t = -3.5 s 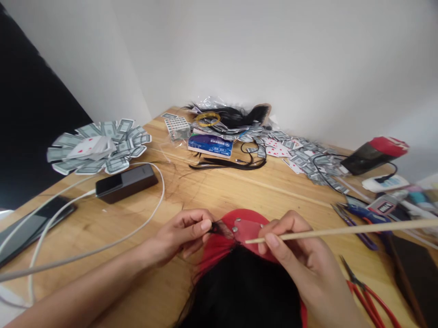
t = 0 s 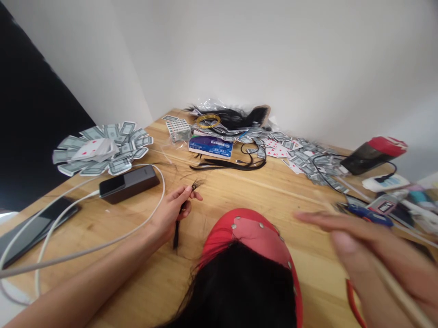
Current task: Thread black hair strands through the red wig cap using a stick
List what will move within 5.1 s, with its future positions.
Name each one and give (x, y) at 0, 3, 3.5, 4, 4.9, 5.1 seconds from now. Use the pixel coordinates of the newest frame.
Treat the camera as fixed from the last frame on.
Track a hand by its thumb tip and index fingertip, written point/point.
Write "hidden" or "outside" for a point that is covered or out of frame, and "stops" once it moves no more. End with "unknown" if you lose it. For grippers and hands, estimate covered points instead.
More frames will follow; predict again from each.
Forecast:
long wooden stick: hidden hidden hidden (349, 263) (333, 282) (334, 283)
small bundle of black hair strands: (183, 208) (210, 210) (211, 210) (214, 242) (179, 231) (178, 231)
left hand: (196, 185)/(193, 197) (214, 206)/(206, 220) (215, 205)/(205, 220) (211, 240)/(217, 246) (219, 284)/(216, 288) (221, 283)/(216, 289)

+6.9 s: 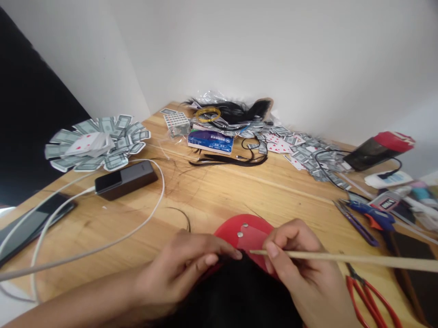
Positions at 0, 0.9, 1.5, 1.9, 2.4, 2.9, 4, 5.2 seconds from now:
long wooden stick: (349, 258) (371, 238) (355, 232) (345, 227) (358, 234) (359, 247) (361, 246) (360, 231)
small bundle of black hair strands: (188, 228) (192, 242) (194, 251) (215, 254) (216, 241) (217, 241) (210, 245) (216, 242)
left hand: (219, 258)/(235, 262) (238, 249)/(240, 258) (225, 253)/(213, 269) (221, 250)/(215, 272) (214, 234)/(209, 251) (214, 234)/(208, 251) (208, 238)/(208, 259) (217, 237)/(213, 255)
right hand: (269, 236)/(273, 257) (266, 232)/(276, 252) (269, 227)/(276, 246) (264, 227)/(276, 247) (262, 233)/(275, 246) (265, 233)/(280, 253) (261, 235)/(271, 254) (269, 228)/(281, 257)

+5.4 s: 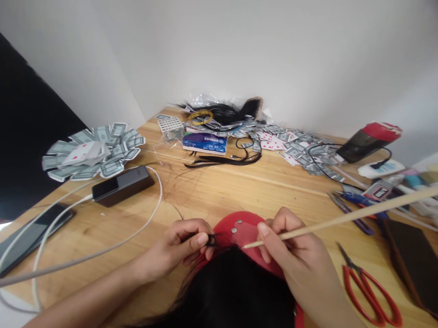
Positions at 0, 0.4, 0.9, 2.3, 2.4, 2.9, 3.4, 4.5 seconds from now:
long wooden stick: (342, 219) (341, 216) (331, 211) (275, 283) (248, 300) hidden hidden (326, 266)
small bundle of black hair strands: (210, 241) (211, 240) (203, 219) (181, 210) (181, 215) (204, 240) (175, 230) (177, 231)
left hand: (210, 235)/(208, 255) (211, 235)/(208, 255) (205, 211)/(199, 229) (192, 193)/(188, 201) (195, 195)/(192, 204) (203, 236)/(209, 250) (210, 291)/(214, 291) (210, 294)/(209, 292)
right hand: (259, 220)/(272, 251) (261, 219)/(276, 251) (259, 219)/(275, 247) (255, 260)/(239, 248) (222, 274)/(222, 263) unknown

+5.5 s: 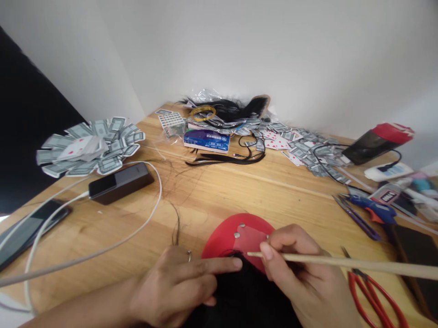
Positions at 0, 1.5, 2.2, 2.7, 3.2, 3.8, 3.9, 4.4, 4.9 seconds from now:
long wooden stick: (346, 262) (371, 230) (352, 223) (344, 220) (351, 235) (351, 229) (352, 235) (350, 240) (336, 216)
small bundle of black hair strands: (178, 235) hidden (179, 218) (184, 251) (193, 245) (204, 230) (204, 231) (204, 231) (209, 237)
red wig cap form with black hair: (246, 274) (252, 282) (248, 276) stops
left hand: (216, 299)/(213, 300) (237, 253)/(236, 269) (219, 270)/(201, 286) (215, 260)/(203, 291) (215, 250)/(221, 273) (201, 224)/(195, 240) (201, 224)/(195, 239) (202, 225)/(196, 239) (207, 229)/(201, 248)
right hand: (263, 241)/(268, 264) (266, 230)/(269, 254) (265, 226)/(268, 249) (267, 224)/(270, 248) (268, 233)/(267, 257) (266, 230)/(267, 252) (263, 233)/(264, 255) (261, 237)/(261, 262) (262, 227)/(269, 252)

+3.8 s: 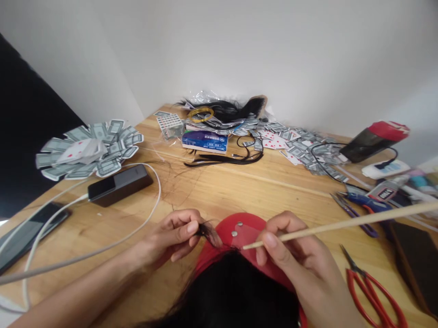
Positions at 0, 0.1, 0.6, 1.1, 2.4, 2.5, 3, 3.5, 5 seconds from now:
long wooden stick: (344, 225) (344, 231) (343, 236) (330, 213) (392, 244) (401, 266) (215, 298) (279, 293) (210, 263)
small bundle of black hair strands: (202, 230) (202, 231) (202, 230) (207, 236) (174, 206) (178, 209) (181, 215) (183, 218) (206, 214)
red wig cap form with black hair: (246, 273) (246, 273) (246, 273) (246, 273) (246, 273) (246, 273) (249, 274) (244, 276) (258, 258)
left hand: (199, 224)/(193, 240) (199, 224)/(193, 239) (199, 225)/(194, 239) (205, 229)/(199, 248) (189, 185)/(186, 196) (191, 187)/(188, 200) (197, 192)/(195, 206) (200, 196)/(201, 211) (210, 211)/(200, 230)
right hand: (262, 228)/(264, 250) (259, 231)/(261, 253) (257, 235)/(258, 260) (259, 226)/(266, 250) (337, 212)/(315, 204) (330, 227)/(306, 223) (203, 311)/(204, 311) (244, 287)/(245, 253) (210, 282)/(201, 273)

